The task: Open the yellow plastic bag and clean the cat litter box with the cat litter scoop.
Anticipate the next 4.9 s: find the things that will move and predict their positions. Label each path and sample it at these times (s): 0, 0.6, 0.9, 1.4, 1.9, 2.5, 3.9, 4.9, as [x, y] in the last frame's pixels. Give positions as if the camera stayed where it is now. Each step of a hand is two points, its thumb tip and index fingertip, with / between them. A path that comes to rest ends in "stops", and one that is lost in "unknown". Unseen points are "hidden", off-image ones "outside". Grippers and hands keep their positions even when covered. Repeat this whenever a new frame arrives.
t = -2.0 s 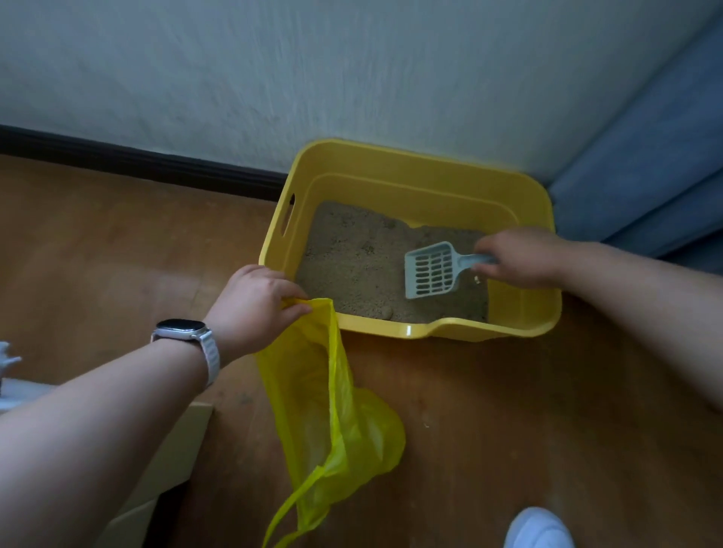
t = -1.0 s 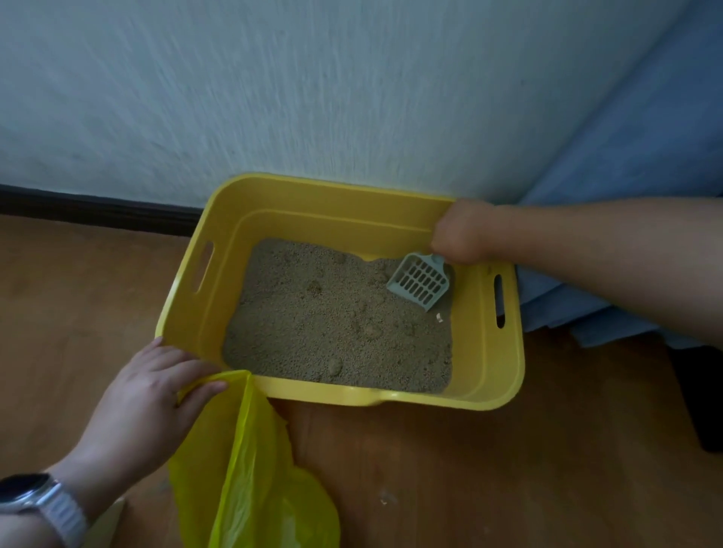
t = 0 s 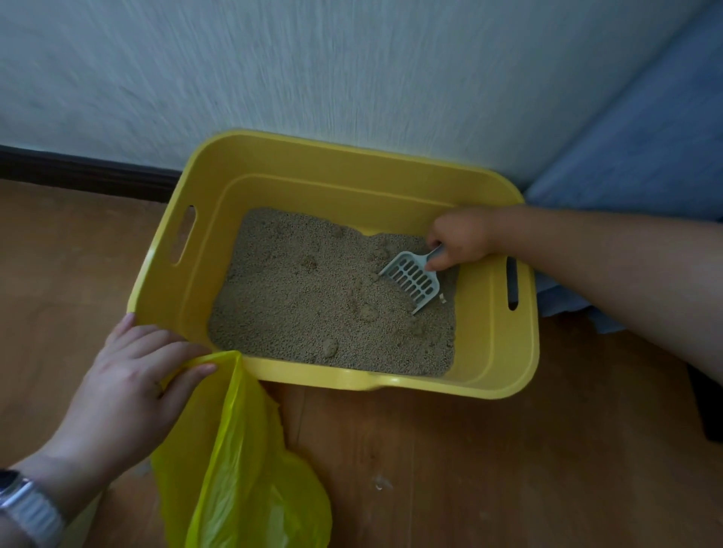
pale blue slotted litter scoop: [415, 277] [396, 308] [380, 315] [339, 319] [272, 316] [276, 299] [209, 508] [302, 382]
yellow plastic bag: [235, 463] [236, 485] [237, 493] [231, 501] [230, 500] [224, 517] outside [295, 469]
left hand: [210, 363]/[204, 356] [216, 363]/[206, 356] [216, 361]/[207, 356] [217, 359]/[206, 356] [218, 362]/[207, 360] [195, 371]/[209, 364] [229, 378]/[209, 361] [195, 367]/[229, 343]
right hand: [425, 268]/[450, 259] [406, 300]/[428, 293] [388, 306]/[418, 302] [348, 312]/[381, 315] [284, 315]/[314, 326] [306, 307]/[334, 322] [260, 497]/[310, 465] [336, 373]/[354, 348]

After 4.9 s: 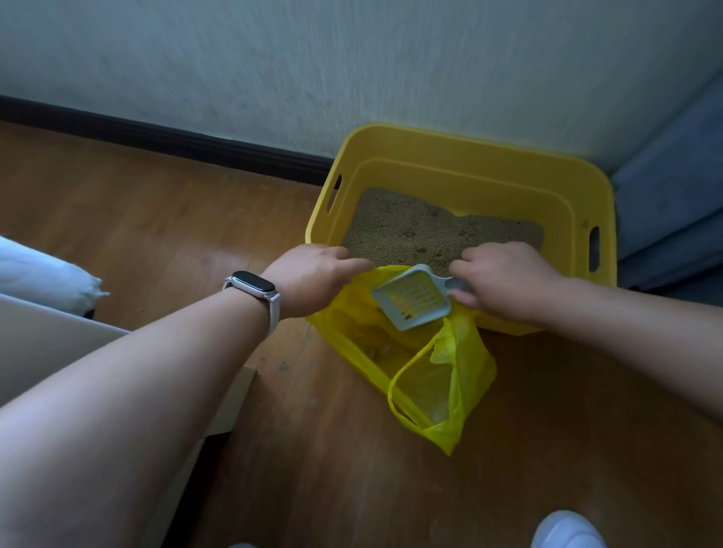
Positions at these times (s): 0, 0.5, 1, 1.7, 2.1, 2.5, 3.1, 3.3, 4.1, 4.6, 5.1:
pale blue slotted litter scoop: [417, 296] [428, 291] [435, 268] [453, 243] [510, 246] [504, 256] [441, 247] [426, 245] [390, 239] [426, 235] [447, 226]
yellow plastic bag: [409, 355] [412, 352] [407, 338] stops
left hand: [348, 274]/[370, 261] [337, 274]/[352, 271] [346, 281]/[347, 270] [346, 280]/[352, 271] [346, 284]/[352, 271] [348, 284]/[351, 273] [353, 279]/[346, 276] [352, 280]/[345, 275] [349, 283]/[347, 274] [347, 287]/[347, 275] [345, 290]/[345, 278]
right hand: [445, 290]/[458, 277] [457, 288]/[464, 278] [462, 268]/[477, 272] [483, 249]/[494, 259] [534, 246]/[554, 248] [521, 252]/[541, 251] [450, 249]/[467, 257] [435, 248]/[450, 255] [407, 253]/[418, 258] [452, 251]/[460, 261] [472, 245]/[480, 256]

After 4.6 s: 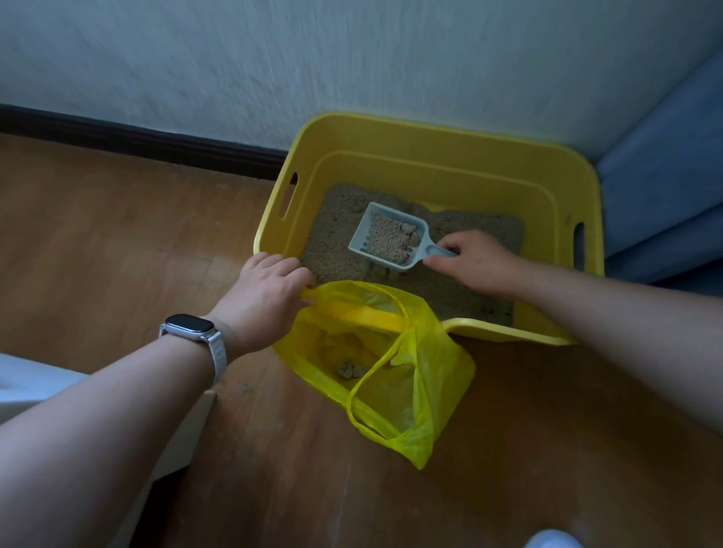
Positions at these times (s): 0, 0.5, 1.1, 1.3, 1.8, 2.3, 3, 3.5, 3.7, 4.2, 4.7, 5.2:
pale blue slotted litter scoop: [395, 238] [417, 228] [414, 231] [410, 239] [354, 299] [338, 327] [373, 277] [486, 244] [499, 237] [459, 231] [404, 213] [369, 208]
yellow plastic bag: [378, 364] [378, 364] [378, 365] [377, 365] [378, 375] [381, 373] [374, 387] [374, 382] [375, 381] [375, 378] [376, 374] [374, 370]
left hand: [307, 302]/[306, 289] [305, 307]/[304, 293] [308, 305]/[306, 290] [308, 304]/[306, 289] [296, 295]/[300, 288] [308, 297]/[307, 283] [307, 299]/[308, 281] [306, 301]/[304, 287] [305, 302]/[304, 288] [314, 292]/[304, 286] stops
right hand: [424, 256]/[434, 266] [445, 249]/[455, 260] [444, 253]/[455, 264] [442, 262]/[455, 269] [409, 313]/[412, 294] [394, 314]/[417, 307] [414, 301]/[423, 292] [512, 252]/[528, 252] [521, 237]/[543, 236] [478, 231]/[494, 231] [420, 214]/[429, 212] [382, 212]/[390, 216]

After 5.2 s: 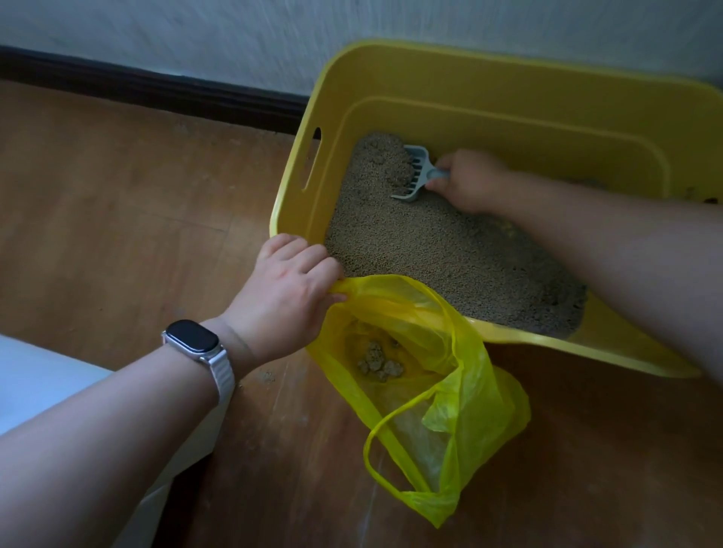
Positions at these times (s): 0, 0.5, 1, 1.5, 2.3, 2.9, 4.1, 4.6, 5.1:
pale blue slotted litter scoop: [411, 173] [389, 169] [484, 171] [503, 173] [465, 205] [392, 330] [570, 231] [573, 249] [576, 264]
yellow plastic bag: [417, 386] [415, 392] [416, 392] [414, 393] [414, 395] [418, 404] [413, 406] [417, 408] [419, 401]
left hand: [348, 282]/[328, 274] [344, 287]/[325, 279] [339, 298]/[332, 283] [336, 302]/[331, 288] [341, 299]/[334, 283] [344, 294]/[340, 281] [339, 301]/[332, 286] [350, 299]/[330, 284] [351, 288]/[327, 277]
right hand: [427, 179]/[436, 182] [426, 186]/[429, 195] [529, 196]/[528, 209] [551, 200]/[546, 212] [523, 239]/[514, 233] [475, 306]/[479, 292] [625, 222]/[622, 200] unknown

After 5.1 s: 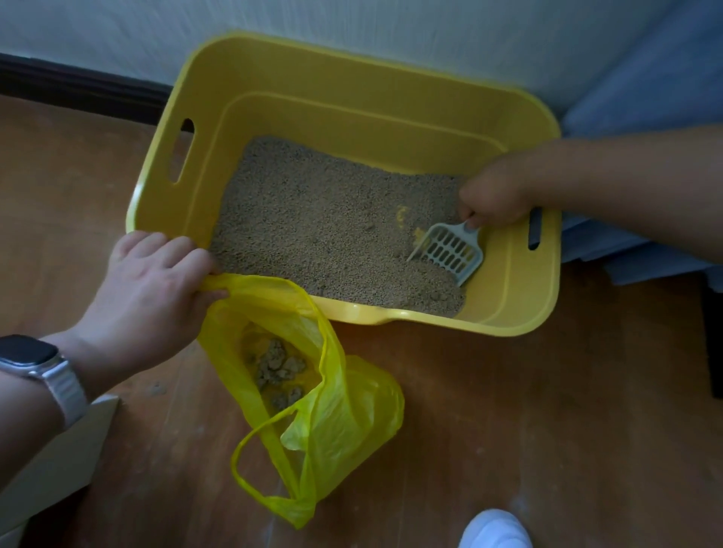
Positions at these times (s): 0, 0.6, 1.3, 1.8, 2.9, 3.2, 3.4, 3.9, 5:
pale blue slotted litter scoop: [451, 247] [412, 263] [378, 265] [334, 263] [281, 190] [301, 173] [338, 170] [372, 179] [268, 259]
left hand: [224, 280]/[201, 271] [224, 280]/[202, 272] [222, 282]/[202, 271] [224, 279]/[203, 270] [221, 282]/[203, 272] [221, 284]/[201, 273] [222, 286]/[204, 276] [218, 298]/[205, 277] [219, 287]/[208, 262]
right hand: [472, 227]/[493, 219] [434, 255]/[458, 264] [405, 268]/[417, 267] [358, 268]/[375, 271] [313, 216]/[327, 224] [337, 203]/[343, 212] [375, 201]/[376, 209] [406, 213]/[406, 222] [347, 286]/[348, 253]

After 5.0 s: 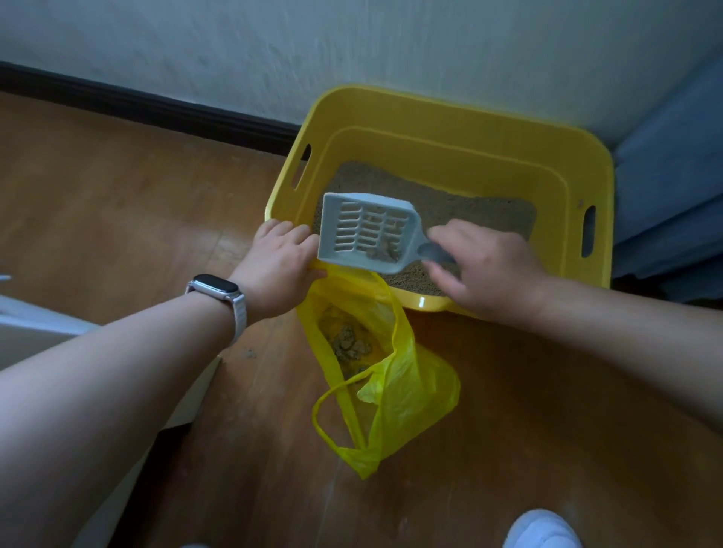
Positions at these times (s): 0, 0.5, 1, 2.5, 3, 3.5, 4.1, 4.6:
pale blue slotted litter scoop: [376, 235] [351, 312] [356, 293] [456, 272] stops
yellow plastic bag: [374, 367] [378, 368] [376, 365] [374, 365] [358, 355] [358, 353] [374, 331] [386, 300]
left hand: [319, 268]/[313, 248] [318, 274]/[308, 259] [317, 270]/[310, 258] [322, 272]/[314, 258] [315, 275]/[313, 229] [289, 250]/[287, 238] [282, 244]/[278, 243] [309, 206]/[303, 209]
right hand: [428, 264]/[429, 242] [408, 287]/[410, 288] [413, 288]/[417, 284] [424, 268]/[414, 245] [357, 409]/[342, 362] [359, 377]/[361, 372] [472, 294]/[464, 296] [477, 194]/[482, 201]

